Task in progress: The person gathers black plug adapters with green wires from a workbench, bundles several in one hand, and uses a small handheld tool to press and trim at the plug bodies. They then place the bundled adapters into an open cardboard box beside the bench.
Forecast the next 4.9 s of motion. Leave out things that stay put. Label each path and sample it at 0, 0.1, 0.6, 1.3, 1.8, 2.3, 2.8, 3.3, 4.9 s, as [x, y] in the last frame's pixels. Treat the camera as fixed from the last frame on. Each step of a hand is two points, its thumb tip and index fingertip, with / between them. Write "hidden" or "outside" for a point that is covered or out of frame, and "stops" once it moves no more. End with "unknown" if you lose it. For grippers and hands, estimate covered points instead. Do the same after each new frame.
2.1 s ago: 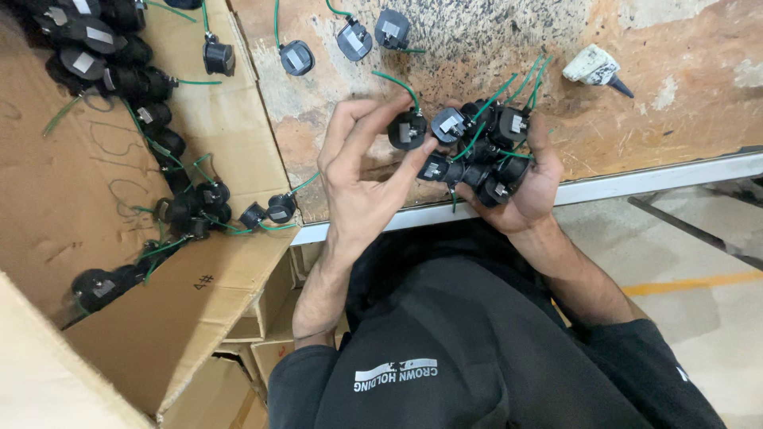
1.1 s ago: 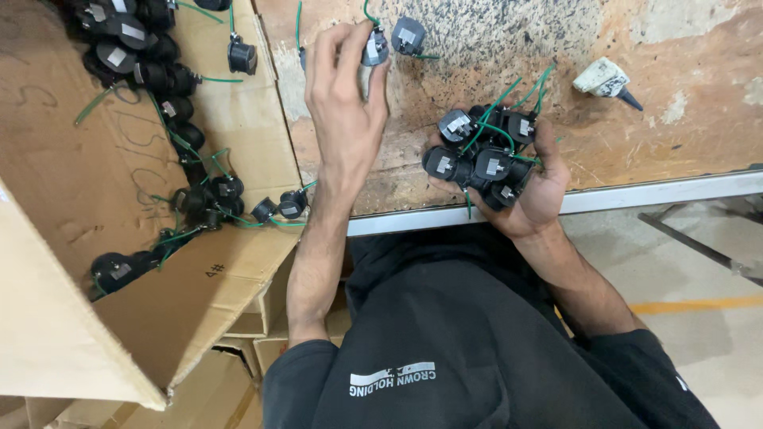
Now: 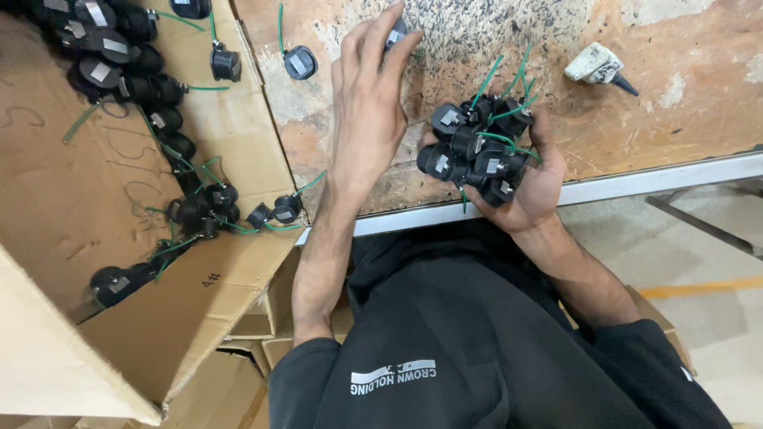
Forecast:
bunch of black adapters with green wires: [477, 148] [476, 149] [474, 148] [490, 142] [475, 144] [470, 143] [477, 140] [461, 144] outside
black adapter with green wire: [466, 142] [466, 143] [462, 141] [458, 139] [456, 138] [450, 136] hidden hidden hidden
black adapter with green wire: [395, 33] [385, 52] [404, 106] [522, 147] [517, 149] [511, 148] [514, 144] hidden hidden
black adapter with green wire: [299, 62] [299, 62] [299, 62] [299, 62] [311, 60] [384, 98] [430, 124] [510, 164] hidden
left hand: [383, 86]/[408, 29] [381, 86]/[399, 39] [400, 127]/[394, 78] [497, 152]/[483, 123] [327, 80]/[305, 51] [401, 117]/[376, 73] [424, 147]/[408, 91] [509, 191]/[529, 165] [429, 220]/[429, 211]
right hand: [546, 111]/[476, 96] [546, 108]/[471, 97] [545, 109]/[473, 99] [541, 113]/[497, 100] [538, 110]/[484, 91] [532, 108]/[484, 86] [546, 109]/[481, 91] [535, 121]/[477, 103] outside

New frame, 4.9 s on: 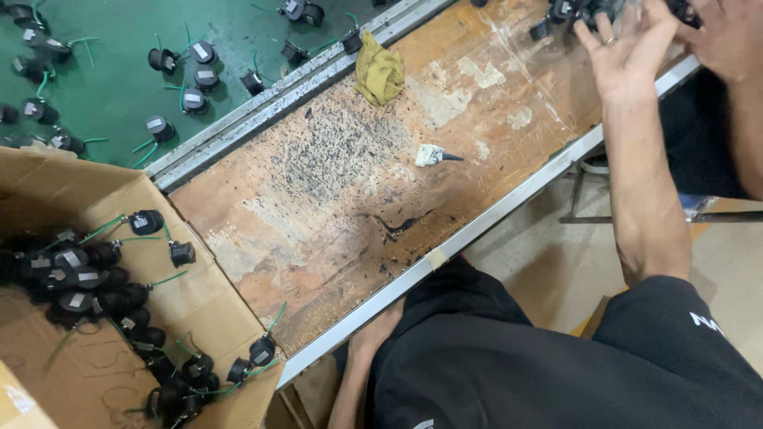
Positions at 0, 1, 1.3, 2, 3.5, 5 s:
left hand: [403, 288]/[399, 283] [312, 296]/[315, 314] [303, 303]/[307, 324] [297, 299]/[301, 322] [316, 306]/[318, 325] [377, 250]/[306, 225]
right hand: outside [226, 362]/[208, 369] [256, 319]/[236, 331] [252, 328]/[232, 341] [253, 338]/[224, 346] [394, 203]/[381, 193]

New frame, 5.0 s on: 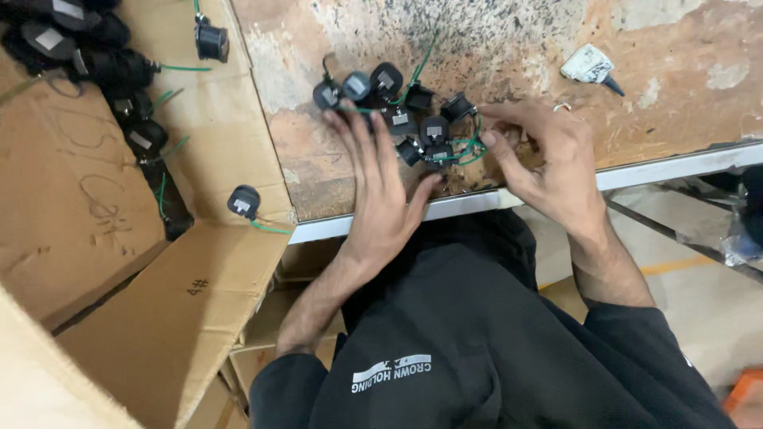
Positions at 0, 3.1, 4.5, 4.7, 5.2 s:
black adapter with green wire: [458, 108] [533, 149] hidden [557, 180] [558, 179]
black adapter with green wire: [439, 155] [439, 155] [525, 175] [557, 137] [561, 171]
black adapter with green wire: [409, 151] [409, 151] [427, 168] [414, 151] [477, 170]
black adapter with green wire: [327, 94] [339, 58] stops
black adapter with green wire: [355, 86] [371, 68] stops
right hand: [492, 136]/[485, 114] [509, 166]/[532, 116] [528, 190]/[535, 143] [592, 141]/[530, 145] [508, 188]/[532, 156]

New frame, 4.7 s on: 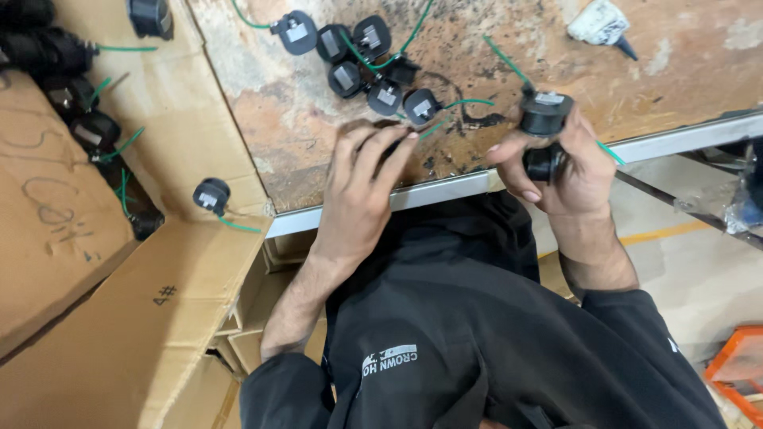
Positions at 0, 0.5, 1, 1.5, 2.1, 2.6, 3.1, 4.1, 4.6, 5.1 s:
small white glue bottle with dark nozzle: [600, 24] [600, 24] [600, 24] [600, 24] [600, 24] [600, 24] [600, 24] [574, 123] [564, 143] [554, 148]
black adapter with green wire: [545, 113] [547, 153] [544, 139] hidden hidden hidden hidden hidden hidden hidden
black adapter with green wire: [391, 133] [455, 155] [509, 139] [570, 111] [543, 108] [531, 173] hidden hidden hidden hidden
black adapter with green wire: [384, 98] [384, 98] [384, 98] [396, 105] [478, 138] [459, 163] [440, 157] [481, 111] [484, 110] [478, 109]
black adapter with green wire: [420, 106] [420, 106] [420, 106] [429, 108] [379, 92] stops
left hand: [386, 175]/[411, 133] [458, 179]/[445, 126] [444, 149]/[412, 113] [438, 124]/[427, 87] [463, 163]/[461, 124] [441, 167]/[467, 138] [447, 169]/[448, 135] [475, 136]/[454, 106] stops
right hand: [580, 121]/[515, 124] [490, 174]/[515, 138] [520, 163]/[526, 110] [607, 114]/[541, 120] [568, 122]/[511, 108] [498, 209]/[482, 155] [710, 27]/[760, 1] [561, 123]/[591, 112] [553, 137]/[582, 130] [545, 139]/[572, 139]

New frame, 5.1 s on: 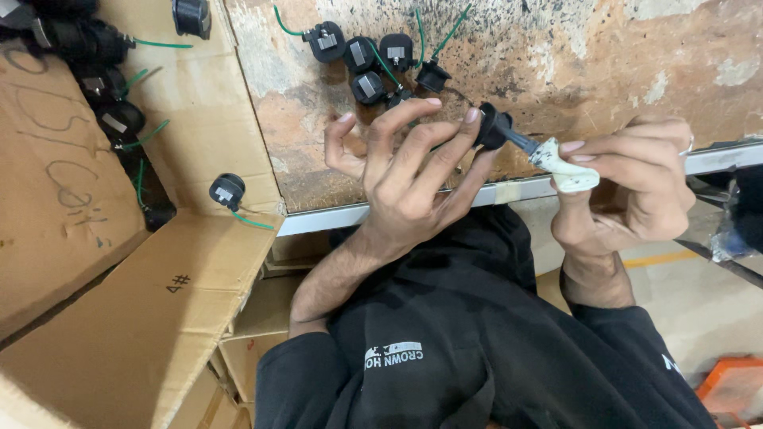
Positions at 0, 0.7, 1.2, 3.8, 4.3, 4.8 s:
small white glue bottle with dark nozzle: [560, 166] [569, 159] [545, 35] stops
black adapter with green wire: [491, 126] [483, 162] [483, 218] hidden hidden hidden
black adapter with green wire: [399, 98] [399, 98] [399, 98] [399, 98] [393, 101] [433, 106]
black adapter with green wire: [432, 77] [432, 77] [432, 77] [452, 112] [422, 111] [461, 109]
left hand: [492, 148]/[475, 119] [485, 186]/[476, 144] [481, 231]/[492, 194] unknown
right hand: [556, 156]/[580, 157] [567, 167]/[591, 154] [500, 181]/[491, 180] [444, 138]/[448, 92] [387, 124]/[401, 83] [426, 132]/[445, 84]

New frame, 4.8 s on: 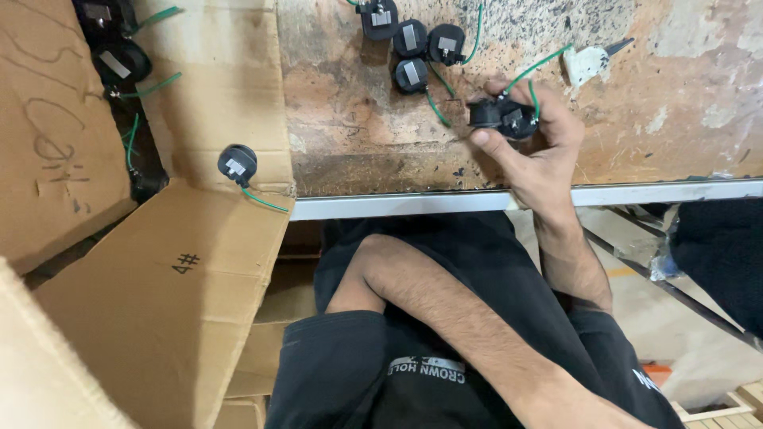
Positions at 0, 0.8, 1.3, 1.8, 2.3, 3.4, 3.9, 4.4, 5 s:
black adapter with green wire: [485, 113] [586, 131] [529, 73] [596, 119] [565, 151] [585, 170] [583, 158] [586, 161] [576, 178]
black adapter with green wire: [517, 120] [578, 156] [579, 151] [580, 147] hidden hidden hidden hidden hidden
black adapter with green wire: [446, 43] [446, 43] [452, 52] [523, 114] [531, 144] [547, 157] [550, 149] [551, 153] [544, 162]
black adapter with green wire: [379, 18] [379, 18] [387, 14] [456, 40] stops
black adapter with green wire: [410, 37] [410, 37] [418, 38] [476, 66] stops
left hand: outside [524, 380]/[556, 382] [432, 105]/[423, 30] [519, 139]/[534, 90] [529, 156]/[533, 120] [513, 128]/[489, 143] outside unknown
right hand: [476, 137]/[504, 93] [569, 164]/[586, 103] [494, 61]/[500, 56] [575, 114]/[567, 117] [517, 169]/[541, 132] [550, 183]/[569, 160] [549, 170]/[573, 146] [545, 174]/[570, 153] [543, 187]/[558, 154]

